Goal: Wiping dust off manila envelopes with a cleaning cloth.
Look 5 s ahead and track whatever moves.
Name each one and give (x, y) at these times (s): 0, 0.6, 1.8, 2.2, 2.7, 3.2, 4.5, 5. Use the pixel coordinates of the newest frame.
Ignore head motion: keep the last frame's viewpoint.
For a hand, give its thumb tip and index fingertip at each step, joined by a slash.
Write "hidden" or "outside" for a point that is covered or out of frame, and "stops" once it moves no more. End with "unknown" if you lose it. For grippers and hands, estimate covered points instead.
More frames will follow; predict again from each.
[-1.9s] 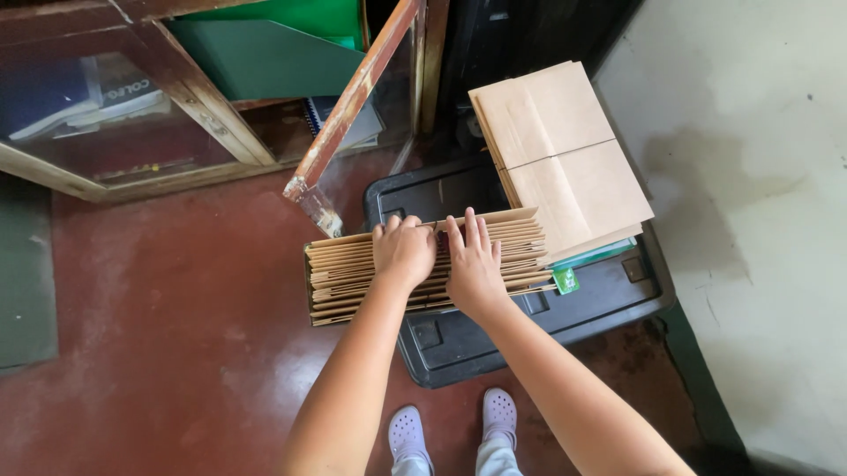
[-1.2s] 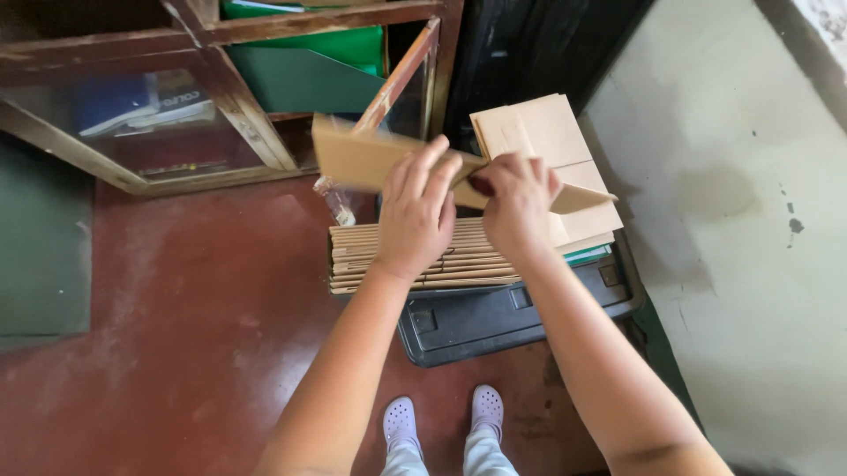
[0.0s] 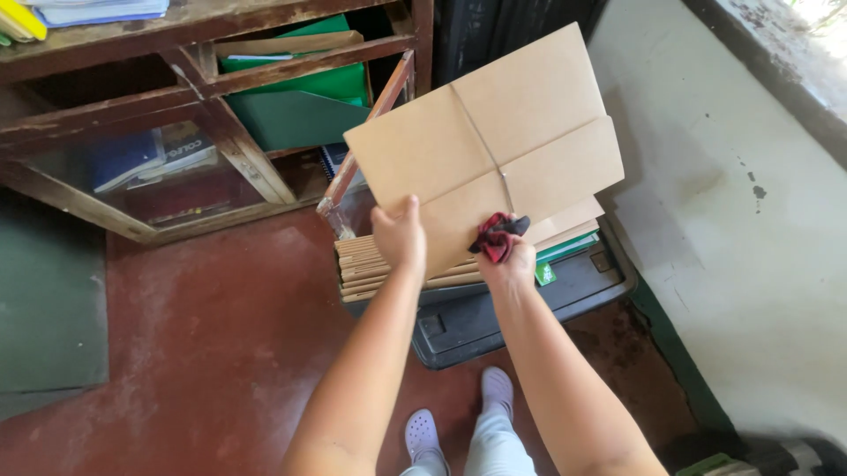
manila envelope with black elastic cord: (484, 156) (499, 169) (490, 212) (514, 213) (521, 204) (498, 187) (461, 203) (464, 208)
red and black cleaning cloth: (498, 237) (580, 181) (552, 158) (523, 125) (465, 152) (604, 101) (535, 101) (507, 96)
left hand: (418, 198)/(393, 209) (411, 206)/(406, 208) (382, 218)/(386, 221) (401, 216)/(406, 218) (411, 212)/(419, 217) (386, 202)/(394, 209) (408, 150)/(397, 177) (403, 159)/(401, 185)
right hand: (504, 233)/(510, 219) (576, 194)/(584, 164) (545, 177)/(548, 157) (502, 148)/(515, 113) (474, 186)/(457, 144) (597, 131)/(596, 88) (516, 131)/(542, 86) (499, 129)/(506, 90)

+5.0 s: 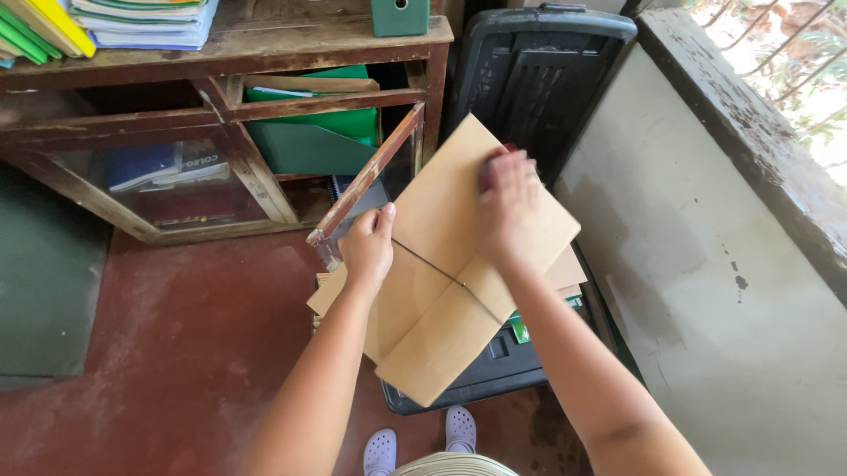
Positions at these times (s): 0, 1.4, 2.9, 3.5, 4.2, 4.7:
manila envelope with black elastic cord: (446, 262) (429, 209) (487, 261) (471, 254) (459, 231) (457, 227)
red and black cleaning cloth: (496, 165) (503, 216) (492, 146) (557, 152) (452, 205) (489, 205)
left hand: (393, 209)/(389, 231) (351, 237)/(362, 248) (415, 255)/(421, 267) (415, 265)/(411, 265) (445, 252)/(444, 245) (471, 264)/(461, 235)
right hand: (486, 193)/(495, 159) (502, 246)/(507, 205) (476, 170)/(484, 136) (542, 172)/(566, 140) (436, 225)/(452, 189) (469, 218)/(474, 198)

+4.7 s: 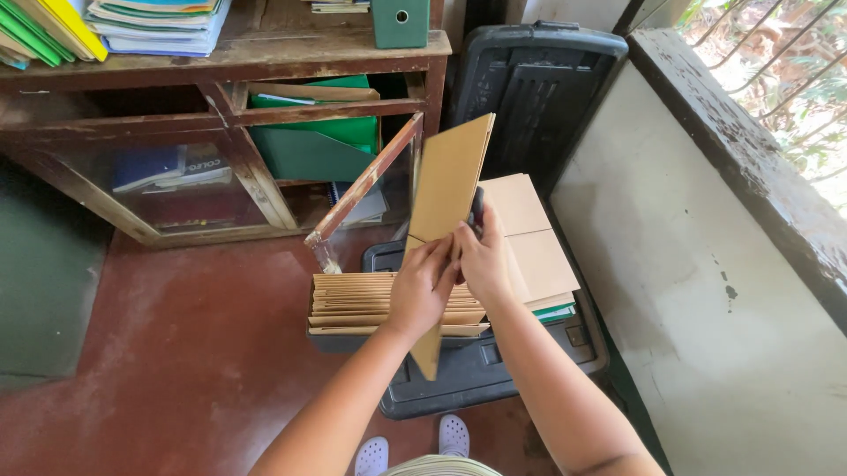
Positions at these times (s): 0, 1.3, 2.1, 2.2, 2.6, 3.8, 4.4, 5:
manila envelope with black elastic cord: (446, 231) (458, 254) (454, 276) (461, 276) (453, 268) (453, 217) (446, 210) (438, 197)
red and black cleaning cloth: (478, 210) (411, 227) (504, 155) (424, 175) (499, 164) (481, 192) (422, 232) (398, 261)
left hand: (459, 267)/(450, 238) (380, 225)/(386, 226) (381, 240)/(389, 238) (389, 236)/(398, 236) (377, 234)/(383, 231) (376, 226)/(379, 219) (367, 226)/(370, 219) (359, 215)/(359, 210)
right hand: (458, 223)/(463, 204) (394, 275)/(385, 236) (491, 176)/(507, 141) (426, 199)/(416, 164) (480, 183)/(492, 149) (470, 202)/(480, 172) (412, 259)/(418, 211) (399, 295)/(388, 259)

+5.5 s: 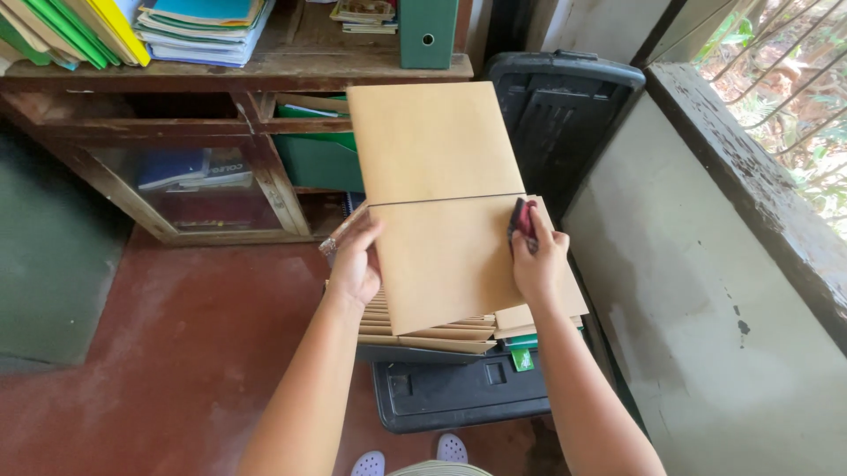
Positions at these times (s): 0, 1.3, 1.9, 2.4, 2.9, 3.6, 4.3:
manila envelope with black elastic cord: (446, 205) (421, 213) (438, 232) (451, 239) (463, 268) stops
red and black cleaning cloth: (524, 223) (508, 237) (493, 239) (513, 219) (480, 228) (437, 235) (432, 220)
left hand: (376, 218)/(374, 209) (387, 258)/(388, 253) (400, 277)/(399, 270) (406, 287)/(405, 283) (411, 264)/(400, 239) (401, 270)/(394, 244) (401, 247)/(404, 229)
right hand: (515, 236)/(531, 212) (494, 255)/(510, 230) (483, 257)/(497, 229) (501, 232)/(520, 209) (457, 256)/(482, 216) (429, 267)/(434, 228) (428, 245)/(427, 204)

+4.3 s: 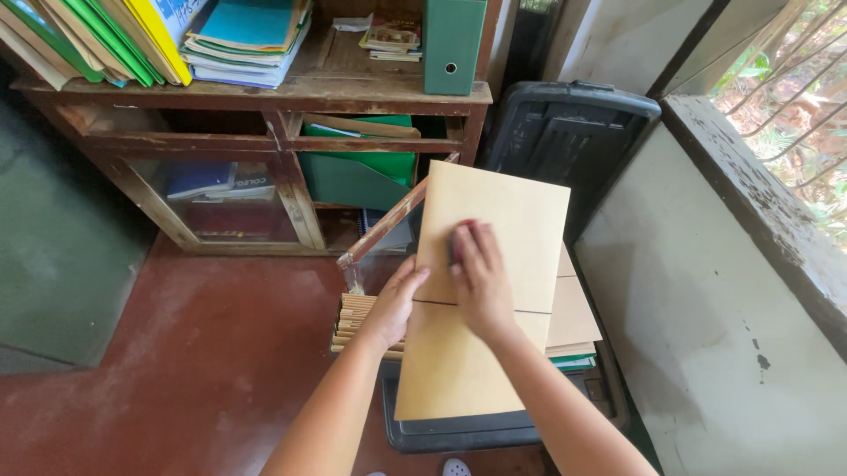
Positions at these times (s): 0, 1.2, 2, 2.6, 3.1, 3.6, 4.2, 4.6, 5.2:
manila envelope with black elastic cord: (482, 295) (477, 317) (470, 292) (463, 255) (451, 282) (441, 266) (471, 274) (480, 282) (506, 283)
red and black cleaning cloth: (461, 243) (443, 220) (471, 255) (474, 267) (522, 286) (507, 280) (474, 282) (474, 288) (536, 279)
left hand: (429, 269)/(431, 251) (412, 266)/(430, 262) (411, 254)/(427, 254) (465, 244)/(478, 245) (485, 309)/(478, 271) (472, 307)/(473, 277) (433, 287)/(456, 278) (476, 279)/(461, 264) (451, 270)/(443, 260)
right hand: (455, 268)/(457, 228) (440, 239)/(432, 207) (460, 272)/(464, 237) (465, 267)/(473, 243) (514, 278)/(522, 277) (483, 271)/(498, 273) (483, 298)/(477, 277) (480, 298)/(483, 288) (530, 282)/(543, 262)

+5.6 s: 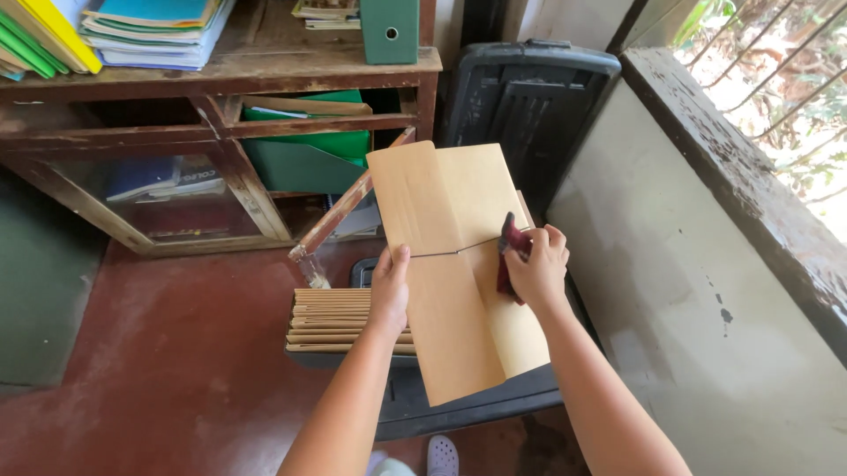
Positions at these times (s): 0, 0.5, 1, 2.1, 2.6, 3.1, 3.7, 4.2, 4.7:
manila envelope with black elastic cord: (461, 264) (466, 264) (502, 243) (515, 251) (510, 256) stops
red and black cleaning cloth: (512, 253) (518, 251) (549, 243) (546, 256) (539, 260) (542, 259) (509, 268) (422, 294) (394, 309)
left hand: (409, 247)/(405, 238) (420, 246)/(396, 252) (458, 254)/(431, 236) (509, 276)/(478, 253) (504, 279)/(472, 261) (520, 276)/(493, 248) (469, 294)/(458, 261) (391, 315)/(385, 285) (380, 311)/(382, 308)
right hand: (508, 254)/(524, 241) (510, 255)/(526, 240) (544, 248)/(558, 232) (542, 261)/(549, 248) (538, 266)/(543, 252) (544, 268)/(546, 249) (519, 288)/(517, 250) (432, 318)/(431, 276) (408, 329)/(403, 292)

